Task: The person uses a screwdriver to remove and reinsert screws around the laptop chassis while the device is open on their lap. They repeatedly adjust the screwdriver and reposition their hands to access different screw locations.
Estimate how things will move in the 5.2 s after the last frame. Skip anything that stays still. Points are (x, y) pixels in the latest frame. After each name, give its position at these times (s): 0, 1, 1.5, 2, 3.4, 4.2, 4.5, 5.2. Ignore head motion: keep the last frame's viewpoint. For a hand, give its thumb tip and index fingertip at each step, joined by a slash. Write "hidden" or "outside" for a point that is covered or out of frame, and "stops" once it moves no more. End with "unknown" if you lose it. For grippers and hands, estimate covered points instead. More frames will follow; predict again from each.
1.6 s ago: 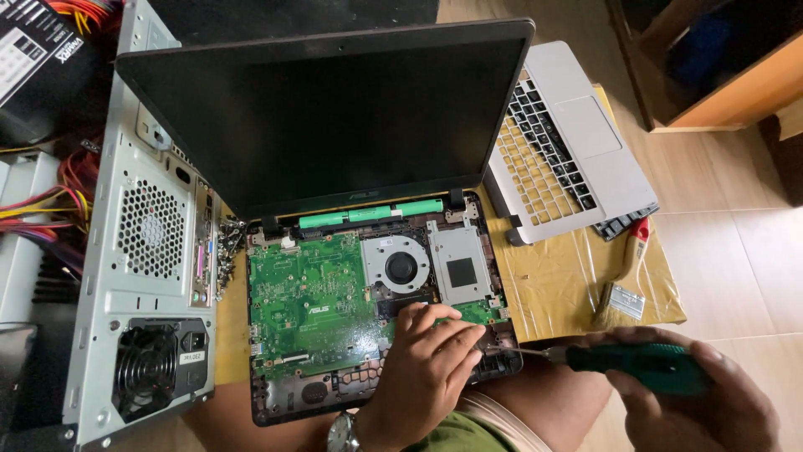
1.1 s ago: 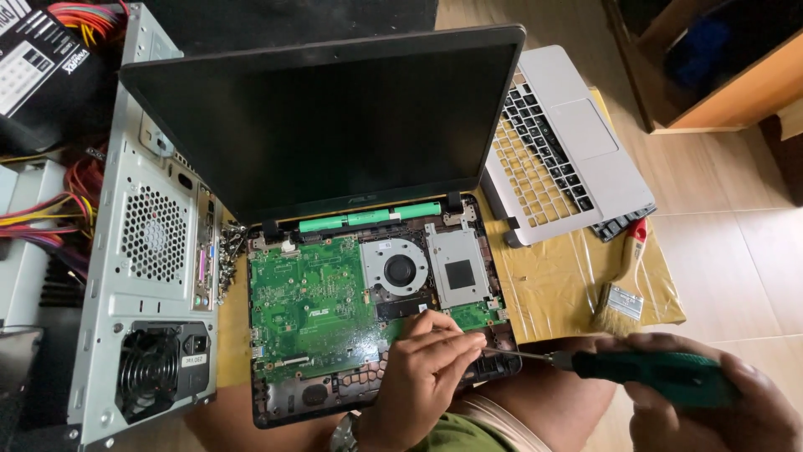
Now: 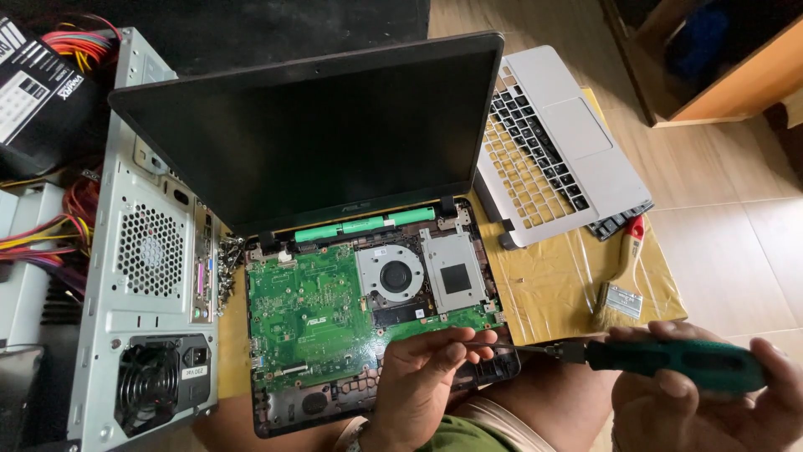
green-handled screwdriver: (634, 358) (612, 323) (596, 322) (558, 335) (543, 319) (546, 319) (543, 306) (541, 298)
left hand: (463, 349)/(473, 332) (465, 347)/(477, 323) (469, 350)/(477, 325) (467, 353)/(476, 327) (545, 353)/(552, 282) (542, 331)/(547, 302) (528, 324)/(532, 282) (534, 317)/(536, 277)
right hand: (677, 372)/(766, 353) (617, 327)/(688, 304) (596, 327)/(665, 297) (536, 341)/(600, 313) (550, 339)/(560, 296) (550, 346)/(556, 287) (549, 321)/(553, 274) (542, 319)/(555, 271)

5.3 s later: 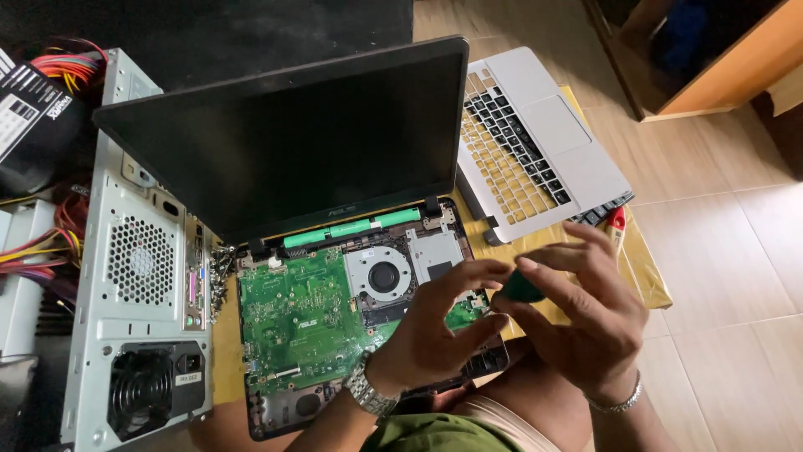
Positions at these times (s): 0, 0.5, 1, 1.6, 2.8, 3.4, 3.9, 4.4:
green-handled screwdriver: (517, 289) (506, 290) (504, 284) (517, 292) (672, 383) (526, 374) (523, 361) (608, 293)
left hand: (506, 316)/(509, 269) (499, 308)/(506, 279) (504, 311)/(510, 281) (507, 322)/(524, 283) (343, 372)/(341, 337) (249, 382)/(238, 387) (264, 404)/(256, 406) (245, 388)/(227, 396)
right hand: (494, 299)/(525, 267) (505, 303)/(511, 265) (504, 304)/(516, 255) (505, 309)/(516, 271) (702, 365)/(769, 355) (492, 368)/(508, 365) (492, 361)/(499, 356) (585, 308)/(593, 271)

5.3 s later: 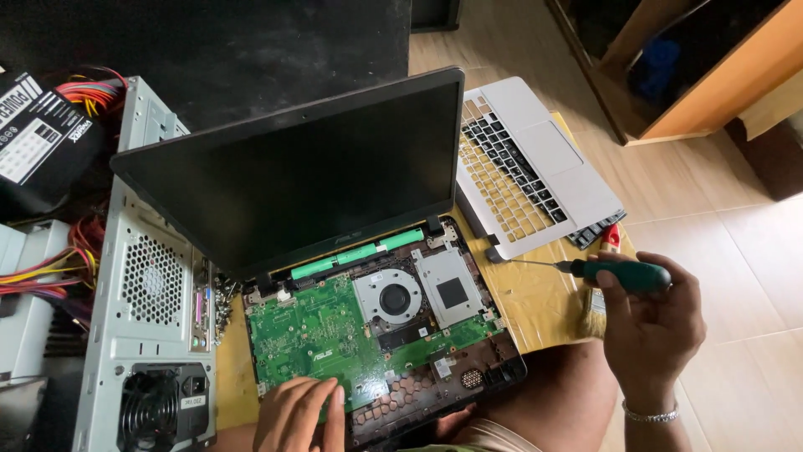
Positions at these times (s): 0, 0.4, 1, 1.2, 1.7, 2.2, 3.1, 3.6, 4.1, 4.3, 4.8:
green-handled screwdriver: (600, 271) (616, 308) (574, 353) (582, 364) (583, 371) (580, 373) (538, 357) (549, 361) (530, 331) (476, 285) (385, 231)
left hand: (342, 391)/(336, 381) (396, 383)/(394, 370) (436, 372)/(436, 352) (425, 382)/(424, 366) (431, 397)/(428, 377) (431, 397)/(426, 385) (383, 398)/(392, 384) (396, 398)/(402, 385) (360, 374)/(334, 327) (368, 376)/(322, 317) (381, 378)/(316, 316)
right hand: (608, 271)/(643, 261) (635, 308)/(664, 292) (596, 357)/(614, 322) (623, 368)/(628, 332) (618, 369)/(628, 338) (603, 376)/(620, 344) (556, 356)/(576, 326) (570, 355)/(587, 326) (552, 339)/(572, 293) (486, 289)/(505, 248) (388, 229)/(400, 196)

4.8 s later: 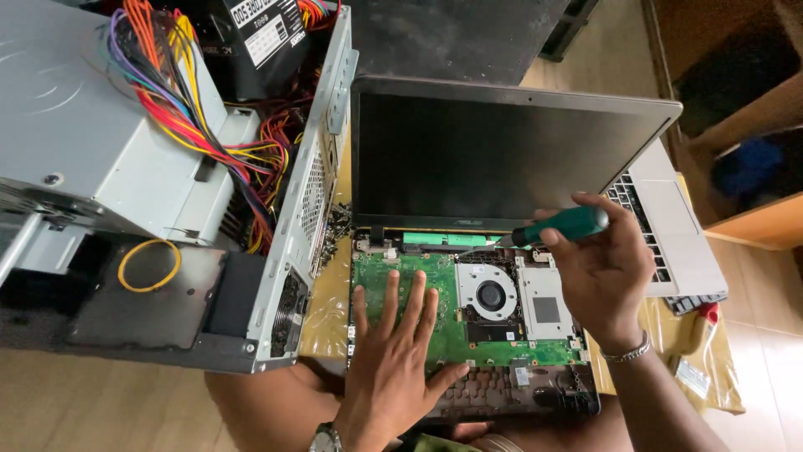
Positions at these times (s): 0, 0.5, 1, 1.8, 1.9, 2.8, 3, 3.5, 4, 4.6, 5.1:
green-handled screwdriver: (542, 232) (528, 227) (489, 218) (488, 211) (483, 209) (490, 210) (492, 211) (499, 207) (495, 202) (499, 208) (495, 211)
left hand: (471, 366)/(432, 287) (471, 368)/(433, 284) (470, 368)/(431, 284) (468, 368)/(430, 284) (469, 369)/(430, 283) (455, 367)/(432, 288) (454, 359)/(432, 288) (459, 340)/(447, 264) stops
right hand: (544, 232)/(576, 205) (529, 228)/(558, 200) (480, 224)/(500, 177) (484, 212)/(505, 170) (500, 206)/(499, 160) (504, 200)/(499, 166) (493, 208)/(501, 164) (504, 213)/(507, 155) (508, 205)/(506, 154) (491, 207)/(504, 161) (499, 209)/(504, 163)

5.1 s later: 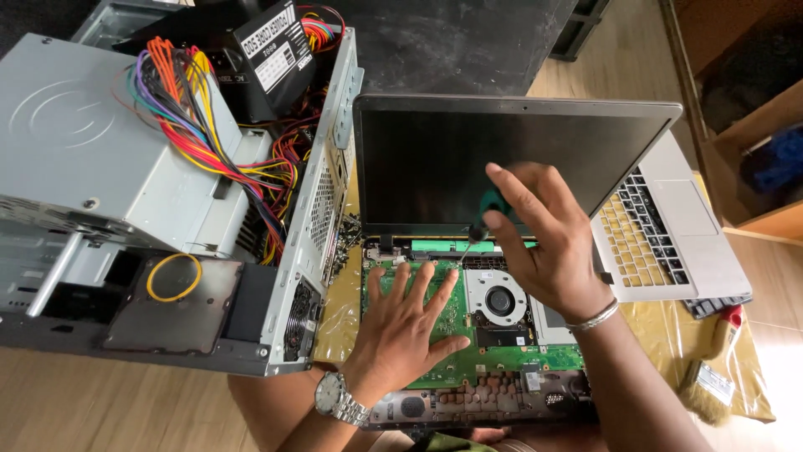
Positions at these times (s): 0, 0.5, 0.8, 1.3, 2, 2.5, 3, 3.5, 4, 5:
green-handled screwdriver: (487, 213) (488, 215) (491, 208) (489, 208) (489, 208) (490, 210) (486, 211) (506, 223) (614, 270) (620, 424)
opened ASUS laptop: (477, 257) (477, 257) (477, 257) (477, 257) (477, 257) (477, 257) (477, 257) (477, 257) (477, 257) (441, 255)
left hand: (468, 341)/(453, 268) (470, 341)/(455, 269) (468, 341)/(453, 269) (468, 341)/(453, 267) (468, 340)/(452, 268) (467, 343)/(452, 267) (467, 343)/(450, 268) (466, 344)/(449, 269) (468, 341)/(447, 271) (431, 251)/(392, 213)
right hand: (491, 211)/(493, 168) (501, 211)/(493, 173) (473, 206)/(491, 170) (461, 217)/(487, 169) (456, 217)/(487, 169) (454, 218)/(486, 178) (468, 212)/(477, 182) (467, 227)/(499, 205) (640, 236)/(647, 222) (586, 413)/(599, 411)

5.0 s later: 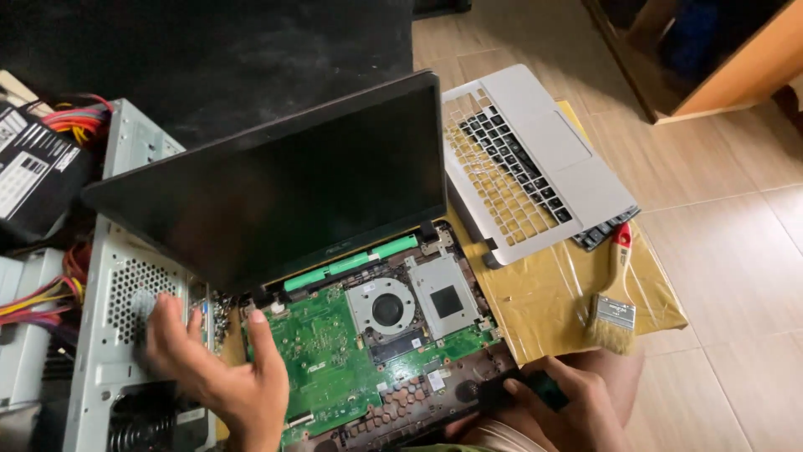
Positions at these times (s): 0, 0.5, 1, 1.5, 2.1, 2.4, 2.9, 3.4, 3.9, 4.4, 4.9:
green-handled screwdriver: (545, 387) (542, 388) (541, 391) (542, 387) (658, 268) (615, 237) (610, 255) (644, 290) (638, 299) stops
silver laptop palm rest cover: (527, 166) (527, 166) (553, 149) (552, 156) (547, 162) (549, 159) (543, 166) (536, 170) stops
left hand: (249, 312)/(168, 301) (537, 276)/(516, 231) (539, 217)/(510, 229) (532, 227)/(510, 251) (524, 227)/(504, 256) (522, 237)/(505, 251) (521, 249)/(502, 262) (533, 275)/(516, 262) (534, 303)/(537, 294) (540, 301)/(543, 293) (526, 286)/(520, 302)
right hand: (511, 387)/(525, 379) (509, 384)/(519, 381) (510, 385)/(522, 383) (513, 388)/(544, 395) (695, 278)/(706, 259) (633, 237)/(647, 218) (629, 255)/(634, 231) (682, 298)/(684, 271) (674, 305)/(678, 283) (677, 302)/(676, 281) (682, 301)/(682, 282)

